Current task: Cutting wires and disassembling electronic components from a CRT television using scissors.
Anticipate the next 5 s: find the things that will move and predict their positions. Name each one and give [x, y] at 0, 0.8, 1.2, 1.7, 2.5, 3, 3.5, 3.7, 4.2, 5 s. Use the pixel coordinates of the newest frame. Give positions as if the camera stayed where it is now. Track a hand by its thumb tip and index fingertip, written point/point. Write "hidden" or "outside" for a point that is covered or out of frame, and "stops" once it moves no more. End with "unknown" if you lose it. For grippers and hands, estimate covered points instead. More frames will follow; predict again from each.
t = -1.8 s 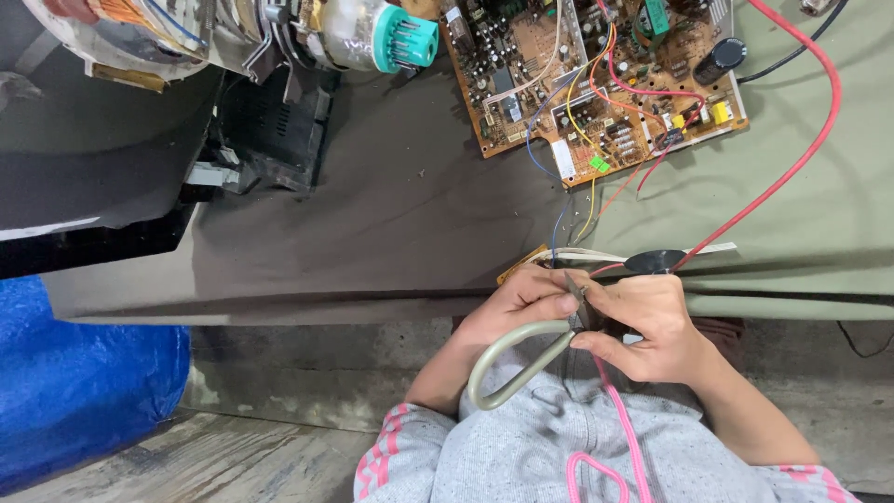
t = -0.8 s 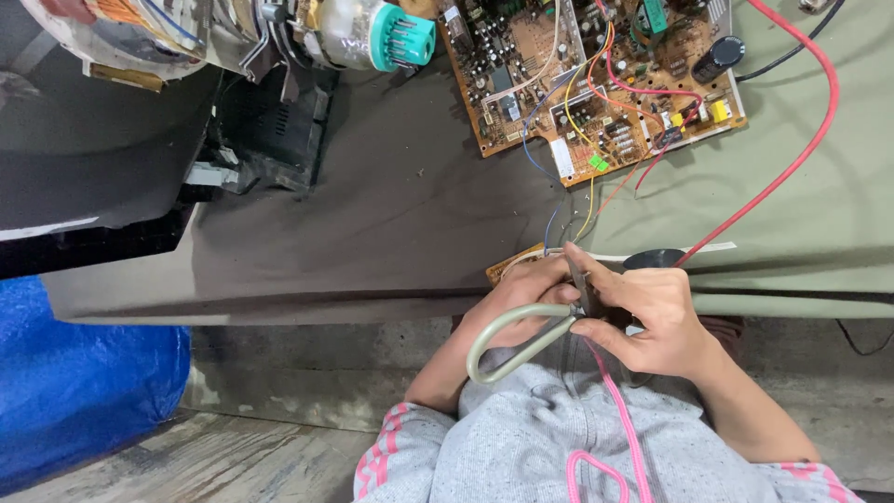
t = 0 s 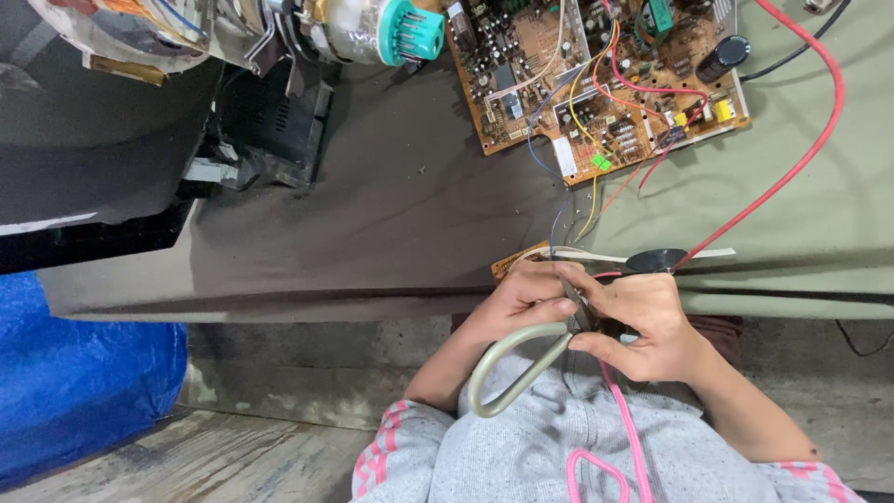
large scissors with grey loop handles: [581, 327] [590, 315] [585, 317] [582, 319] [639, 298] [690, 327] [686, 352] [652, 357] [602, 383] [574, 395]
small brown circuit board with white wires: [524, 263] [523, 265] [520, 265] [520, 263] [538, 292] [519, 335] [521, 297] [501, 277] [487, 274] hidden
left hand: [573, 303]/[564, 321] [568, 272]/[573, 306] [568, 285]/[565, 308] [571, 287]/[549, 317] [543, 267]/[573, 272] [499, 320]/[516, 300] [536, 285]/[547, 274] [543, 291]/[540, 271] [554, 292]/[549, 278] [526, 328]/[547, 343]
right hand: [569, 339]/[562, 273] [577, 328]/[576, 252] [576, 330]/[567, 258] [573, 331]/[563, 266] [630, 286]/[609, 227] [715, 308]/[605, 240] [739, 344]/[604, 249] [659, 330]/[589, 257] [616, 379]/[594, 292] [574, 396]/[581, 292]

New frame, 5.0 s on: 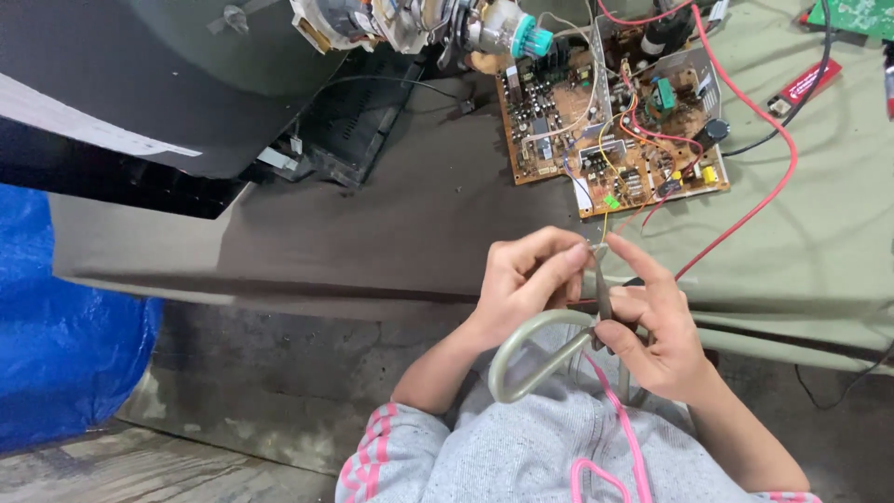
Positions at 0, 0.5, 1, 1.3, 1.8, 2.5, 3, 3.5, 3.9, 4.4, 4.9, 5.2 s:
left hand: [579, 249]/[592, 264] [579, 268]/[589, 287] [588, 278]/[605, 276] [592, 290]/[592, 299] [590, 273]/[581, 309] [604, 271]/[593, 312] [598, 288]/[624, 302] [583, 288]/[570, 318] [588, 283]/[571, 316] [584, 284]/[593, 310] [580, 269]/[578, 301] [583, 270]/[589, 278]
right hand: [601, 328]/[614, 243] [597, 321]/[593, 266] [604, 316]/[599, 273] [608, 316]/[603, 271] [601, 315]/[597, 268] [599, 322]/[604, 283] [599, 325]/[607, 295] [592, 321]/[591, 275] [586, 322]/[590, 280] [586, 320]/[588, 284] [596, 319]/[596, 280] [594, 316]/[595, 266]

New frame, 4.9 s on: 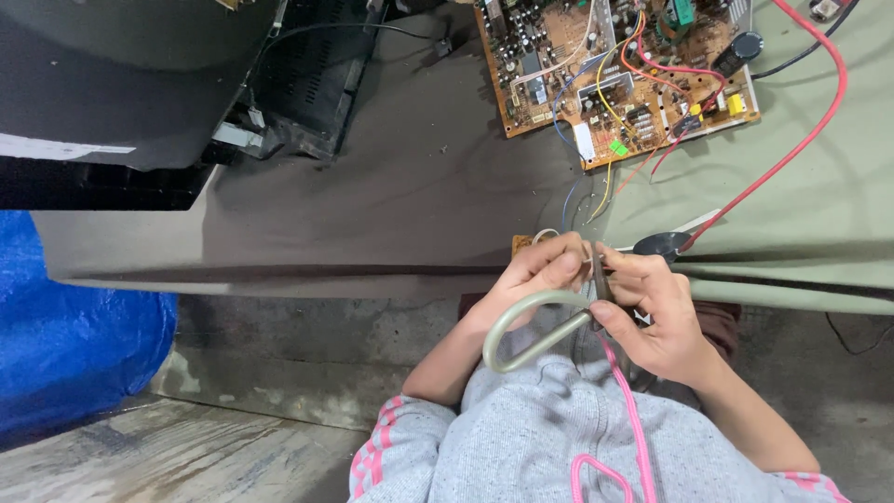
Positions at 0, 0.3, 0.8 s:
large scissors with grey loop handles: [598, 306] [598, 310] [701, 278]
small brown circuit board with white wires: [531, 245] [518, 245] [539, 275]
left hand: [576, 255]/[576, 291] [579, 256]/[587, 264] [552, 231]/[561, 236]
right hand: [598, 308]/[597, 264] [596, 305]/[595, 247] [712, 266]/[720, 284]

